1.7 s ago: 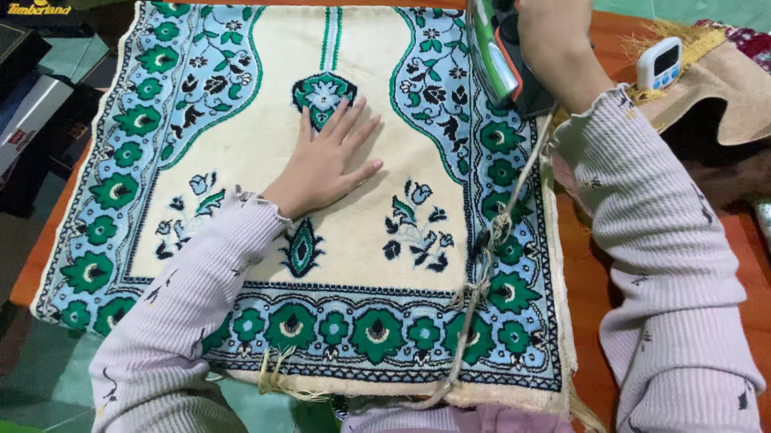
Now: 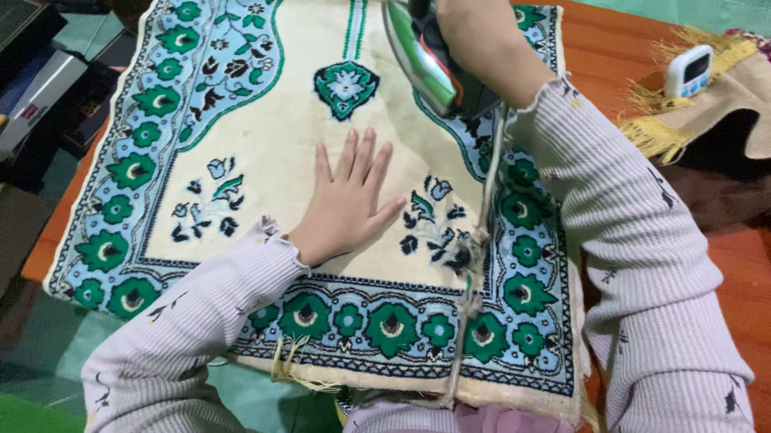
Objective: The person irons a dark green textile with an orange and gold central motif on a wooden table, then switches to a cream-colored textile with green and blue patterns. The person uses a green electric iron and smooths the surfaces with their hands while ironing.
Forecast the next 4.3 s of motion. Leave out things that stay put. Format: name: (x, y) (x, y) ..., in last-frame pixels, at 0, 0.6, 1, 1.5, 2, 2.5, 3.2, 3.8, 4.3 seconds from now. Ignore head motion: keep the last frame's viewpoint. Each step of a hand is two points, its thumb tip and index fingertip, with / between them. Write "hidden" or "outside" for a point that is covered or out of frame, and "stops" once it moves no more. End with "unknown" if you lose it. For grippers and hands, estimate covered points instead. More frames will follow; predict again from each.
green electric iron: hidden (478, 120) (483, 230) (419, 206) (424, 117) (429, 93) (366, 200) (489, 70) (582, 149)
left hand: (401, 201)/(384, 142) (398, 197)/(377, 139) (369, 216)/(333, 148) (356, 268)/(316, 210) (356, 268)/(316, 210) (355, 268)/(315, 209) (373, 273)/(357, 211) (371, 272)/(364, 216) (374, 263)/(365, 203)

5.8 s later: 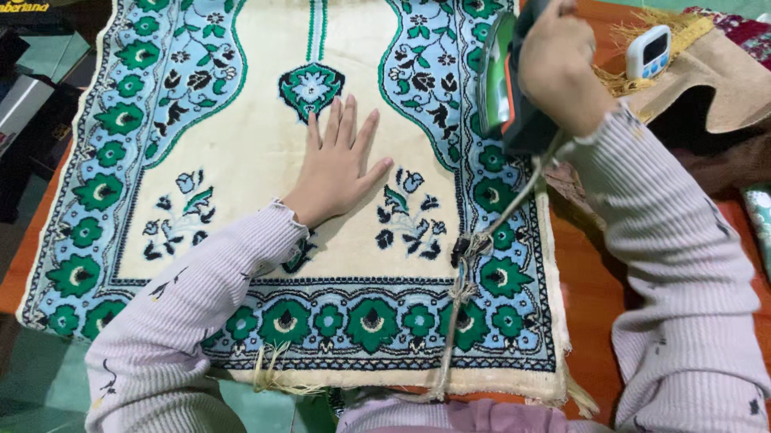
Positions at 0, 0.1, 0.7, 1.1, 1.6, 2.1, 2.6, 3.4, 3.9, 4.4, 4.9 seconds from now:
green electric iron: (512, 79) (524, 102) (531, 237) (482, 242) (415, 236) (250, 248) (340, 232) (492, 244) (388, 168) (346, 108) (443, 175)
cream prayer mat with green and blue patterns: (304, 168) (304, 168) (315, 150) (347, 110) (321, 131) stops
left hand: (388, 163)/(371, 109) (387, 162)/(371, 108) (403, 145)/(383, 92) (420, 104)/(408, 55) (220, 187)/(194, 140) (203, 192)/(190, 153) (206, 195)/(190, 154) (293, 191)/(266, 140) (336, 213)/(307, 156) stops
right hand: (535, 48)/outside (548, 80)/(583, 23) (610, 237)/(604, 196) (550, 230)/(522, 192) (462, 213)/(422, 173) (285, 214)/(226, 189) (378, 214)/(342, 167) (560, 234)/(527, 172) (420, 140)/(400, 89) (361, 69)/(345, 21) (488, 158)/(479, 108)

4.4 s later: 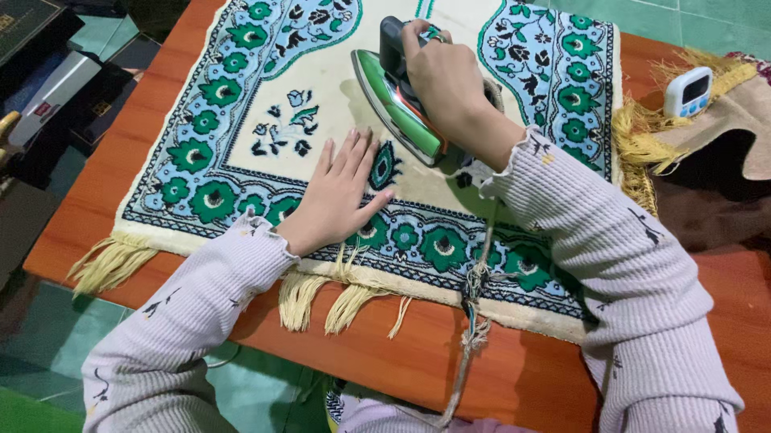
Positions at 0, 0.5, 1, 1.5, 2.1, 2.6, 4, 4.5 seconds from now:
green electric iron: (410, 101) (497, 171) (614, 283) (567, 191) (530, 94) (569, 197) (565, 83) (576, 163)
left hand: (389, 194)/(371, 138) (386, 192)/(371, 136) (392, 183)/(369, 130) (438, 185)/(434, 125) stops
right hand: (430, 68)/(426, 21) (543, 160)/(543, 112) (696, 298)/(694, 238) (605, 185)/(626, 130) (556, 72)/(583, 11) (620, 197)/(634, 127) (588, 61)/(613, 23) (610, 158)/(642, 83)

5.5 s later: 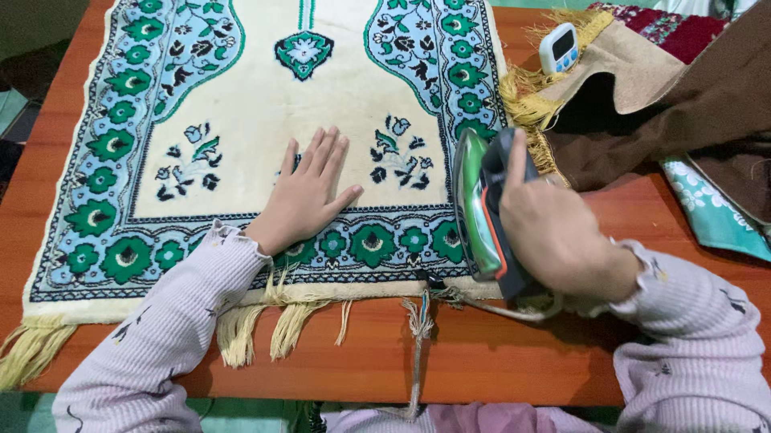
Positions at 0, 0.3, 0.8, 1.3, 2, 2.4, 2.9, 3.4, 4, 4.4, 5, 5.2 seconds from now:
green electric iron: (494, 207) (470, 138) (462, 96) (480, 186) (483, 197) (461, 145) (453, 92) (458, 138) (475, 248) (359, 251) (182, 260) (143, 262)
left hand: (357, 189)/(341, 136) (358, 190)/(342, 137) (360, 191)/(346, 139) (360, 190)/(344, 139) (358, 190)/(344, 138) (356, 191)/(342, 138) (358, 191)/(342, 138) (354, 191)/(339, 139) (353, 195)/(340, 143) (243, 216)/(234, 168) (95, 242)/(107, 210) (41, 241)/(85, 207)
right hand: (530, 204)/(527, 135) (484, 120)/(498, 66) (477, 75)/(497, 18) (513, 179)/(516, 106) (514, 191)/(510, 122) (479, 133)/(489, 68) (466, 68)/(484, 9) (480, 125)/(487, 58) (527, 254)/(464, 193) (400, 223)/(326, 214) (182, 232)/(102, 219) (134, 235)/(49, 221)

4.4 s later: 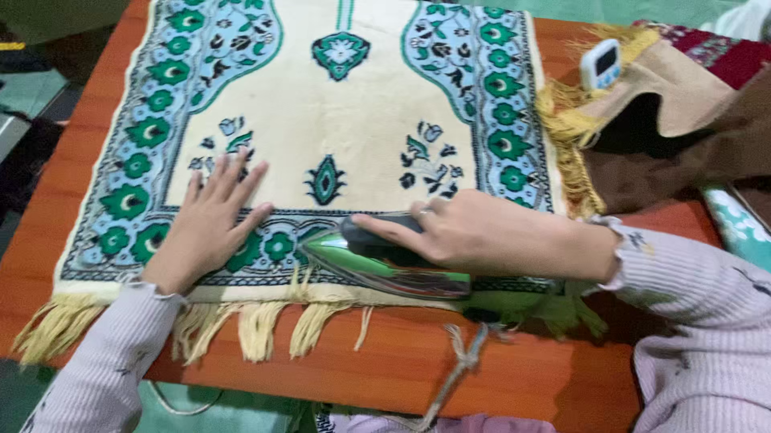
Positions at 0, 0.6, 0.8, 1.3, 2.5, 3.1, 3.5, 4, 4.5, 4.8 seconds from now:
green electric iron: (388, 256) (211, 253) (171, 252) (227, 247) (546, 245) (610, 240) (593, 247) (503, 258) (325, 229) (252, 228)
cream prayer mat with green and blue patterns: (328, 125) (328, 125) (328, 125) (328, 125) (328, 125) (333, 121) (383, 152) (376, 157) stops
left hand: (269, 211)/(262, 162) (124, 228)/(136, 196) (73, 225)/(115, 192) (143, 234)/(132, 197) (450, 260)/(478, 224) (476, 274)/(513, 234) (533, 320)/(562, 272) (352, 230)/(357, 176) (222, 203)/(217, 169) (171, 194)/(199, 161)
right hand: (431, 231)/(358, 217) (212, 225)/(136, 207) (164, 225)/(84, 206) (243, 227)/(177, 190) (605, 259)/(597, 183) (668, 260)/(693, 180) (659, 267)/(669, 189) (577, 264)/(527, 208) (363, 207)/(305, 197) (263, 206)/(219, 194)

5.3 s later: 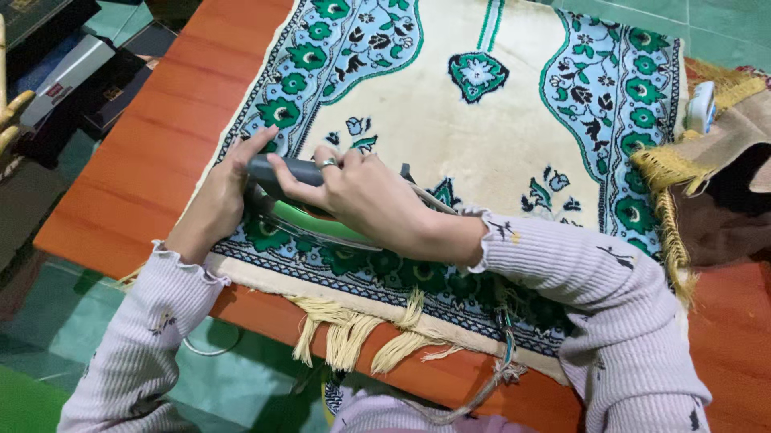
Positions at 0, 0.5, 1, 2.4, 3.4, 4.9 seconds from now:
green electric iron: (316, 202) (446, 253) (500, 273) (365, 82) (571, 312) (361, 143)
left hand: (237, 161)/(273, 132) (289, 194)/(278, 139) (322, 233)/(309, 170) (316, 231)/(297, 176) (318, 211)/(300, 167) (287, 143)/(285, 103)
right hand: (339, 186)/(273, 159) (513, 249)/(441, 211) (575, 276)/(509, 220) (374, 32)/(346, 7) (642, 336)/(609, 266) (393, 108)/(346, 60)

